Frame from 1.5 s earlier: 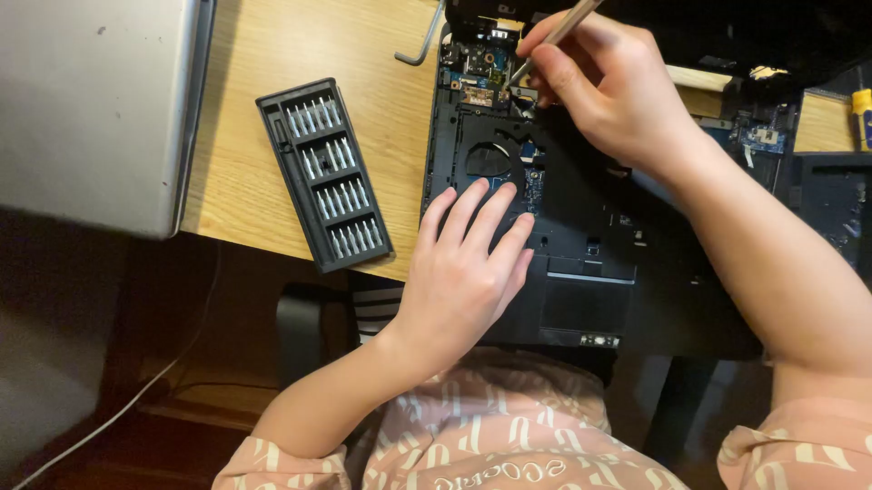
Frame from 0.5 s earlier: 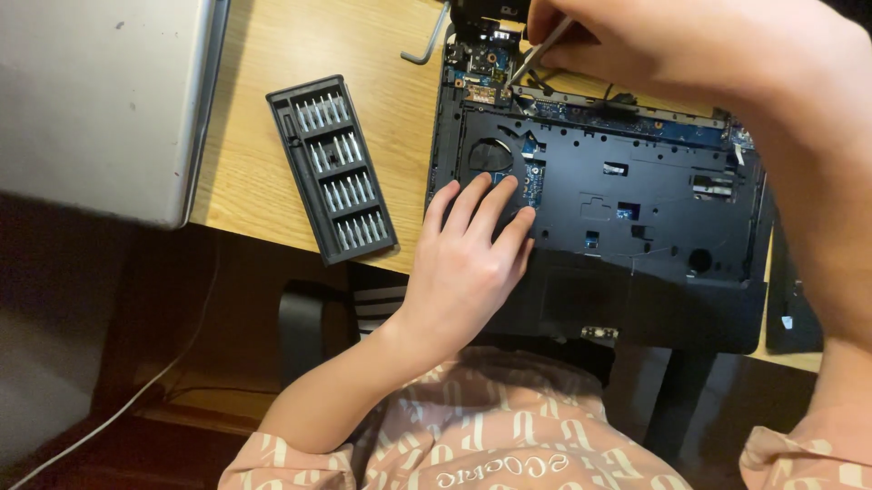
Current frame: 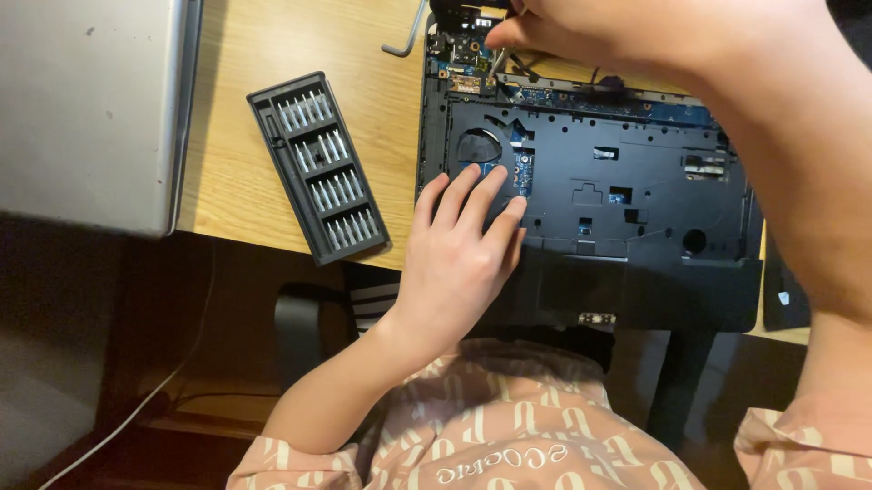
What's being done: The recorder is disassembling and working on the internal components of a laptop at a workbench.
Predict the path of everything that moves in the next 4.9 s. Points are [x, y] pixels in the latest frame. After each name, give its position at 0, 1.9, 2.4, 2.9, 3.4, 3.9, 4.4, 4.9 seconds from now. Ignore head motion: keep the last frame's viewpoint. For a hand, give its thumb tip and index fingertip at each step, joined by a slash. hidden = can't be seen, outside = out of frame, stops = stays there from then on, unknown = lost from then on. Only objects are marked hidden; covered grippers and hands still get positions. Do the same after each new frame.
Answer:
silver precision screwdriver: [501, 57] hidden hidden [515, 28] outside outside outside outside
left hand: [516, 234]/[516, 199] [517, 230]/[518, 197] [514, 229]/[514, 196] [514, 229]/[516, 193] [489, 134]/[482, 68] [476, 107]/[466, 60] [450, 103]/[431, 48] [467, 123]/[459, 71]

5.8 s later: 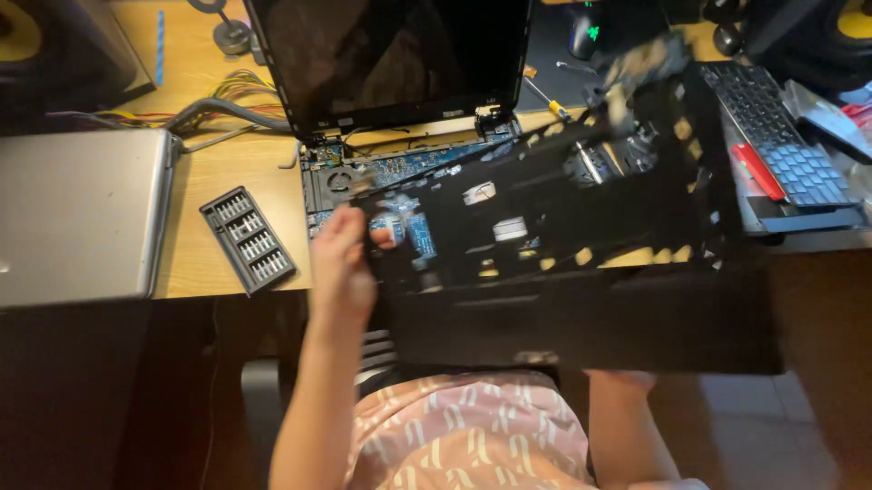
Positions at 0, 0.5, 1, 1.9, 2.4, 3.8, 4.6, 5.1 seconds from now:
laptop palm rest panel: [565, 231] [421, 277] [421, 275] [429, 250] [427, 247] [432, 253] [413, 276] [412, 279]
white ribbon cable: hidden [476, 188] [459, 206] [466, 192] [474, 191] [494, 187] [483, 224] [483, 225]
left hand: [355, 212]/[360, 215] [447, 229]/[454, 207] [323, 302]/[334, 275] [328, 282]/[323, 246] [323, 284]/[318, 250] [279, 222]/[304, 192] [266, 236]/[278, 219] [271, 238]/[283, 223]
right hand: [576, 303]/[596, 273] [494, 340]/[459, 327] [448, 331]/[408, 316] [445, 347]/[411, 309] [448, 330]/[414, 301] [448, 343]/[415, 323] [529, 190]/[530, 168] [529, 177]/[529, 170]

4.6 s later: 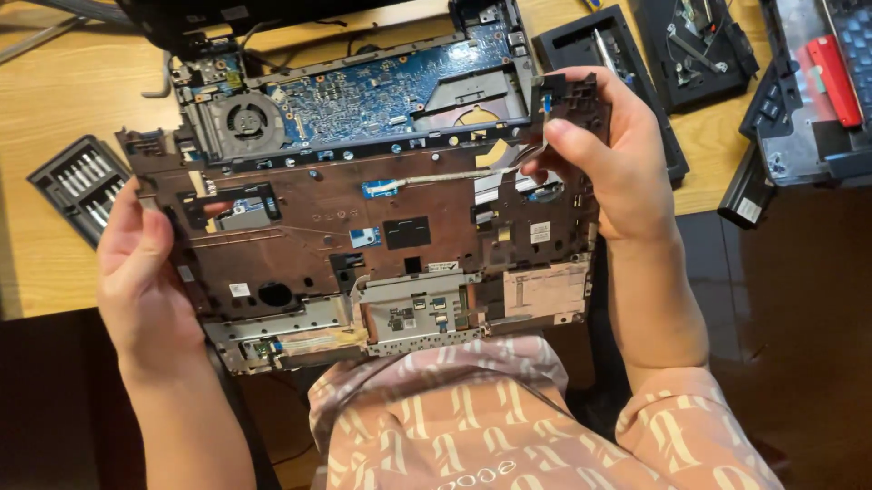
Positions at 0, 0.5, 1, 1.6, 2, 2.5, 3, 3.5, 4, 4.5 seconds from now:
laptop palm rest panel: [388, 245] [388, 247] [378, 186] [369, 182] stops
white ribbon cable: [484, 171] [483, 174] [468, 100] [471, 95] [368, 121] stops
left hand: [156, 212]/[170, 174] [166, 213]/[180, 179] [169, 155]/[125, 102] [424, 129]/[430, 87] [483, 104]/[487, 50] [481, 94]/[488, 38] [480, 84]/[479, 38] [466, 112]/[482, 53] stops
right hand: [554, 124]/[554, 83] [554, 102]/[552, 86] [527, 96]/[550, 25] [513, 96]/[526, 51] [548, 97]/[550, 53] [537, 72]/[532, 46] [548, 58]/[543, 39] [520, 62]/[512, 42] [492, 49]/[491, 33] [495, 38]/[495, 25]

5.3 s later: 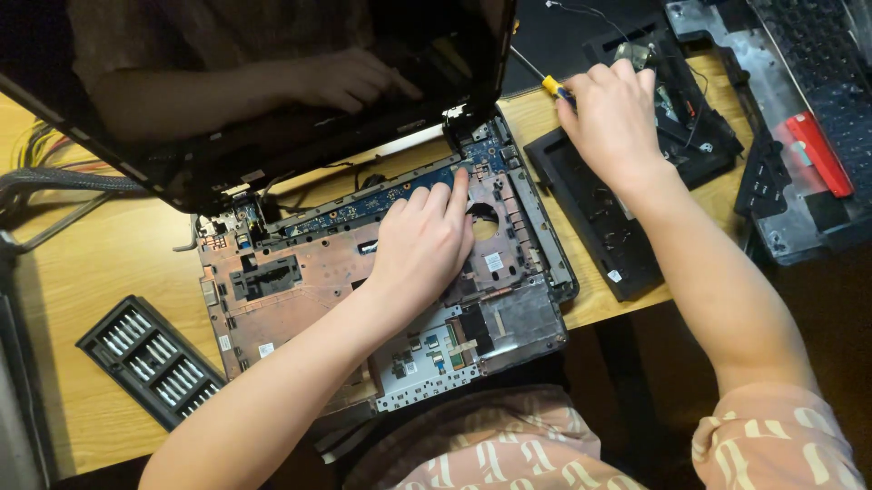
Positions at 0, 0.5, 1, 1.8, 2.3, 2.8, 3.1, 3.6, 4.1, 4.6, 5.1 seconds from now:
white ribbon cable: [368, 248] [368, 248] [368, 248] [368, 248] [464, 186] [455, 198] [455, 198] [455, 200] [459, 190] [462, 178] [468, 181]
left hand: [469, 220]/[463, 164] [467, 217]/[464, 177] [458, 215]/[457, 174] [461, 214]/[449, 174] [440, 227]/[445, 171] [445, 171]/[438, 162] [441, 160]/[453, 167] [443, 159]/[456, 168] [449, 163]/[447, 158] [463, 178]/[457, 161] [463, 179]/[459, 171]
right hand: [558, 103]/[573, 93] [563, 100]/[572, 83] [560, 103]/[569, 89] [484, 195]/[464, 166] [489, 192]/[471, 167] [485, 190]/[469, 164] [483, 175]/[473, 153] [473, 179]/[473, 164] [487, 169]/[477, 174] [489, 175]/[481, 172] [483, 179]/[480, 172]

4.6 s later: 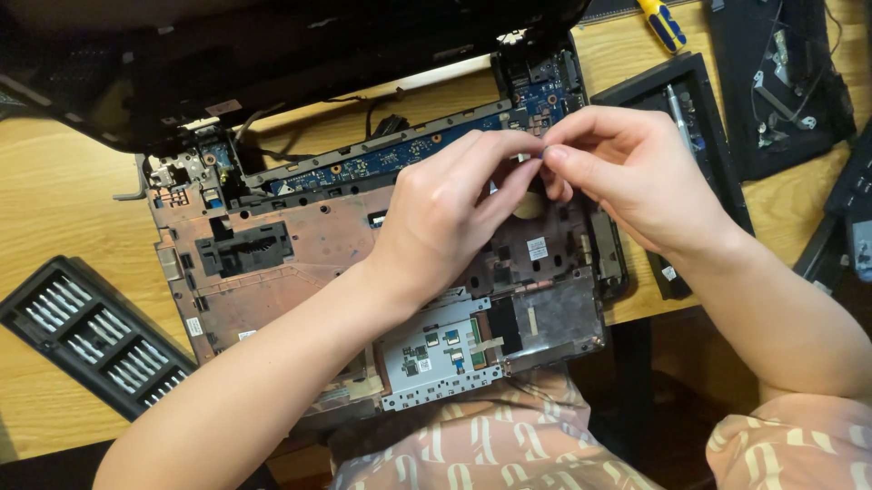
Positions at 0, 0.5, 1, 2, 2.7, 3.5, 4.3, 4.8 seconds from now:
left hand: [534, 169]/[532, 146] [530, 167]/[524, 153] [508, 163]/[506, 138] [501, 170]/[510, 129] [491, 165]/[510, 134] [517, 149]/[510, 142] stops
right hand: [556, 155]/[544, 147] [547, 160]/[543, 148] [544, 138]/[551, 123] [532, 131]/[538, 118] [530, 134]/[541, 121] [537, 135]/[536, 128] stops

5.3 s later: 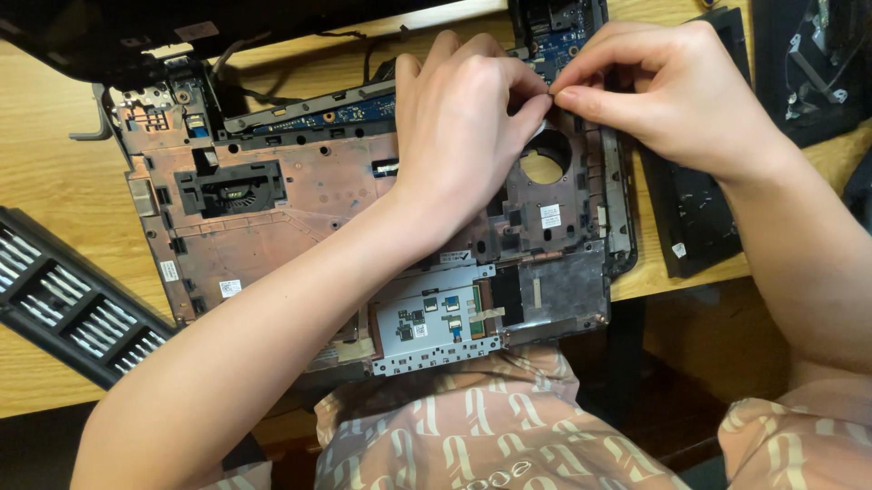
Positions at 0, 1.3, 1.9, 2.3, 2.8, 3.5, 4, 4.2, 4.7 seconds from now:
white ribbon cable: [541, 128] [541, 130] hidden hidden hidden [538, 136] [538, 136] [543, 128] [506, 141]
left hand: [542, 103]/[535, 95] [540, 102]/[532, 97] [545, 101]/[534, 98] [543, 102]/[532, 98] [544, 102]/[533, 98] [528, 104]/[536, 92] [537, 102]/[536, 92] [548, 101]/[538, 95] [441, 17]/[440, 1]
right hand: [568, 98]/[563, 86] [566, 97]/[571, 87] [565, 98]/[570, 84] [566, 97]/[568, 87] [567, 96]/[568, 86] [564, 93]/[563, 77] [569, 88]/[566, 72] [584, 95]/[579, 79] [573, 106]/[567, 90]

